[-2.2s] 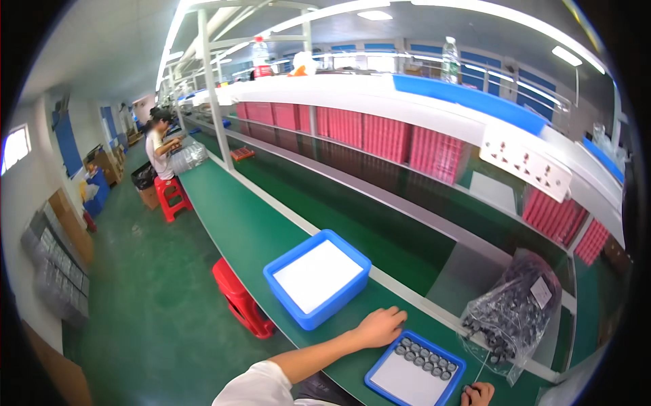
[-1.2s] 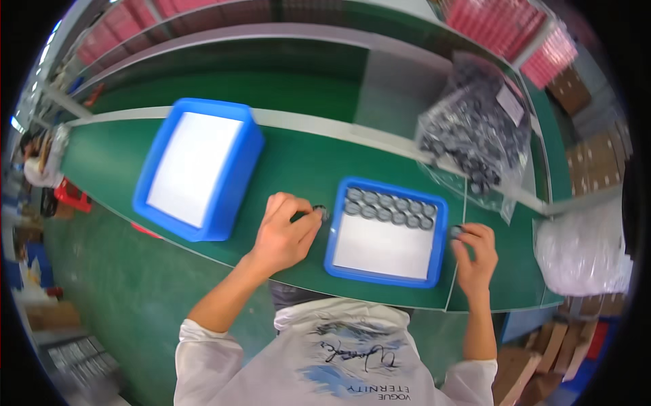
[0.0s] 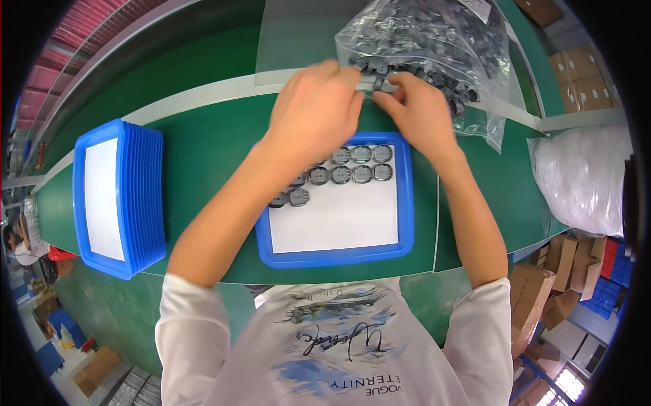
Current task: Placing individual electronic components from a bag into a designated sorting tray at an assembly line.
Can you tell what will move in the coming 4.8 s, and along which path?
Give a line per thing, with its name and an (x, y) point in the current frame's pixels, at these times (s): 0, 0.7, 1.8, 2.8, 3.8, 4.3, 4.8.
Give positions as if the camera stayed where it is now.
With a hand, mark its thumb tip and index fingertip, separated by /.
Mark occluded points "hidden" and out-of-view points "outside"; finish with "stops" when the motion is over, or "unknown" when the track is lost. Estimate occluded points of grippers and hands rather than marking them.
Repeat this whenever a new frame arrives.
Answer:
gray oval component: hidden (277, 240) (279, 216) stops
gray oval component: hidden (429, 202) (300, 216) stops
gray oval component: hidden hidden hidden (236, 116) (243, 223) (284, 236) (281, 236)
gray oval component: hidden hidden hidden (444, 118) (416, 203) (307, 234) (302, 234)
gray oval component: hidden hidden hidden (258, 122) (232, 137) stops
left hand: (350, 104)/(346, 95) (271, 241)/(273, 228) (282, 233)/(285, 218) (252, 116)/(250, 103) (240, 233)/(236, 212) (284, 249)/(291, 234) (234, 154)/(232, 131)
right hand: (384, 98)/(394, 85) (430, 213)/(433, 204) (320, 230)/(314, 221) (436, 115)/(444, 111) (420, 218)/(425, 212) (323, 246)/(326, 244) (414, 120)/(413, 106)

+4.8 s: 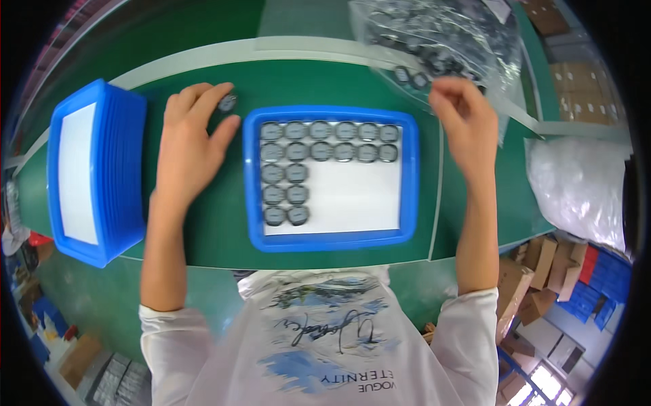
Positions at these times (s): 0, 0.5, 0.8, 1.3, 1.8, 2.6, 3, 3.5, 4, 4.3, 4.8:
gray oval component: (227, 104) (306, 174) (315, 172) (309, 164) (314, 166) (321, 169) stops
gray oval component: hidden hidden (459, 142) (352, 182) (345, 169) stops
gray oval component: hidden hidden hidden hidden hidden hidden hidden hidden (237, 145) (372, 181) (368, 168)
gray oval component: hidden hidden hidden hidden hidden (452, 171) (453, 194) (458, 186) (450, 194) (394, 186) (390, 169)
left hand: (228, 122)/(228, 96) (312, 196)/(332, 174) (315, 190)/(329, 177) (311, 183)/(324, 172) (336, 159)/(350, 144) (339, 58)/(340, 51) (253, 98)/(259, 88) (213, 136)/(207, 124) (230, 162)/(236, 153) (355, 197)/(368, 190) (350, 177)/(356, 167)
right hand: (426, 104)/(427, 90) (443, 112)/(445, 108) (454, 155)/(458, 146) (364, 196)/(365, 192) (380, 160)/(381, 153) (443, 176)/(456, 171) (448, 193)/(453, 184) (449, 189)/(449, 177) (444, 204)/(453, 198) (398, 202)/(400, 198) (399, 175)/(401, 163)

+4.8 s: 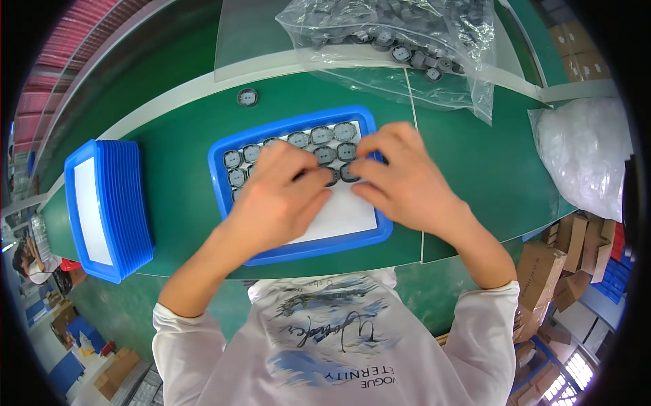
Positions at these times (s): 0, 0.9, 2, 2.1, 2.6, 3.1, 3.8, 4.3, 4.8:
gray oval component: (247, 97) (195, 145) (263, 208) (289, 213) (291, 201) stops
gray oval component: hidden (434, 182) (380, 199) (334, 214) (311, 198) stops
gray oval component: hidden hidden hidden hidden hidden (399, 67) (366, 150) (331, 197) (317, 190)
gray oval component: hidden hidden hidden hidden hidden hidden hidden (445, 177) (448, 195)
left hand: (314, 187)/(317, 176) (197, 148)/(207, 128) (253, 218)/(256, 206) (286, 228)/(285, 219) (291, 219)/(294, 209) (353, 118)/(348, 99) (357, 166)/(365, 135) (339, 220)/(357, 200) (324, 209)/(340, 195)
right hand: (370, 176)/(368, 164) (446, 174)/(436, 166) (393, 209)/(395, 203) (355, 221)/(350, 216) (329, 208)/(323, 207) (426, 85)/(423, 67) (419, 102)/(399, 72) (433, 190)/(439, 171) (447, 210)/(453, 203)

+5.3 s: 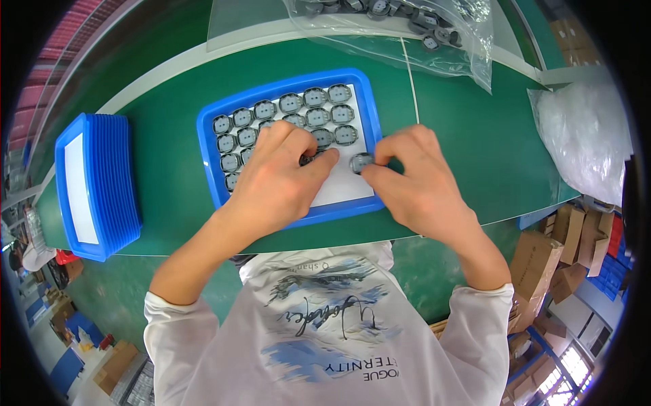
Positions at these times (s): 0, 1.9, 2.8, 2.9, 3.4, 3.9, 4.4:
gray oval component: (311, 157) (326, 163) stops
gray oval component: hidden (199, 182) (291, 197) (291, 197) (293, 197) (286, 194) (282, 191)
gray oval component: hidden (440, 146) (320, 194) (320, 194) (320, 194) (317, 193) (312, 186)
left hand: (318, 174)/(334, 157) (203, 198)/(198, 182) (290, 215)/(291, 203) (289, 216)/(291, 204) (293, 215)/(292, 203) (286, 209)/(282, 205) (272, 215)/(274, 188)
right hand: (382, 183)/(376, 176) (448, 156)/(445, 144) (339, 190)/(327, 181) (333, 180)/(322, 170) (317, 177)/(320, 171) (339, 205)/(334, 198) (330, 200)/(322, 190)

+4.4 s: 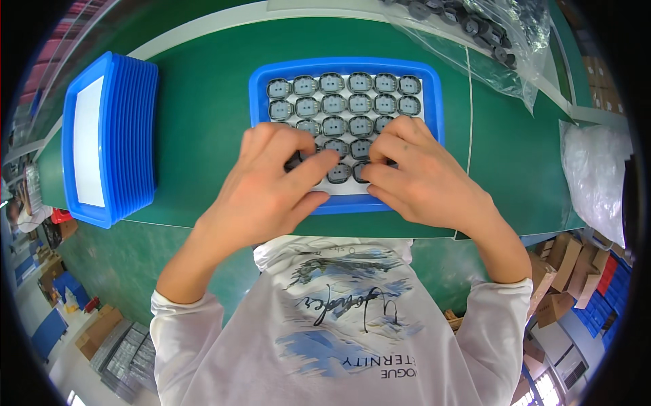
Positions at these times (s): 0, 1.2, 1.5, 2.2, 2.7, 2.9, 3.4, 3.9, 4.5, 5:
blue tray with white liner: (348, 135) (348, 135) (348, 135) (348, 135) (348, 135) (348, 135) (348, 135) (348, 135) (347, 129) (318, 90)
gray oval component: hidden hidden hidden hidden hidden hidden (220, 132) (393, 177) (378, 151) (378, 151)
gray oval component: hidden hidden hidden hidden hidden (470, 162) (481, 162) (418, 181) (407, 152) (407, 152)
left hand: (316, 196)/(329, 167) (420, 20)/(414, 8) (419, 19)/(414, 16) (222, 128)/(214, 121) (225, 149)/(226, 136) (218, 150)/(220, 145) (216, 148)/(219, 139) (372, 194)/(371, 190) (306, 158)/(305, 147) (144, 249)/(146, 246)
right hand: (378, 189)/(375, 178) (435, 26)/(446, 20) (439, 25)/(446, 22) (452, 156)/(460, 149) (454, 164)/(459, 157) (455, 166)/(460, 161) (471, 171)/(478, 164) (412, 193)/(419, 189) (435, 139)/(439, 132) (420, 97)/(421, 99)

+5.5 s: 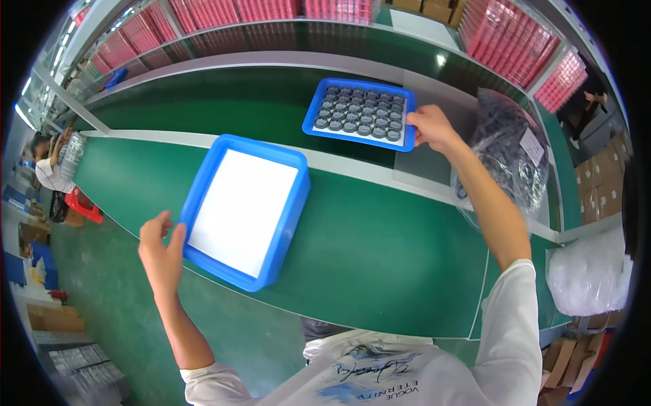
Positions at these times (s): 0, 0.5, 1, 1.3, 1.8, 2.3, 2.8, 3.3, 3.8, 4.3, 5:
blue tray with white liner: (360, 114) (318, 111) (317, 123) stops
blue tray with white liner: (242, 211) (236, 218) (412, 274) (450, 289) stops
gray oval component: hidden hidden hidden hidden hidden hidden hidden hidden (453, 264) (438, 261) (439, 260)
handful of gray components: hidden hidden hidden hidden hidden (479, 253) (446, 290) (448, 299) stops
left hand: (174, 226)/(163, 213) (187, 218)/(181, 202) (396, 312)/(386, 304) (423, 344)/(423, 341) (459, 191)/(457, 181) (412, 259)/(426, 254) (410, 270)/(416, 256) (411, 268)/(414, 259) (427, 275)/(432, 267) (420, 267)/(425, 260) (429, 299)/(441, 288)
right hand: (404, 118)/(405, 123) (372, 109)/(376, 111) (486, 227)/(500, 209) (484, 202)/(510, 189) (479, 198)/(495, 185) (465, 249)/(470, 241) (430, 288)/(439, 263) (432, 272)/(435, 259) (449, 273)/(453, 264) (438, 272)/(444, 267) (455, 291)/(454, 278)

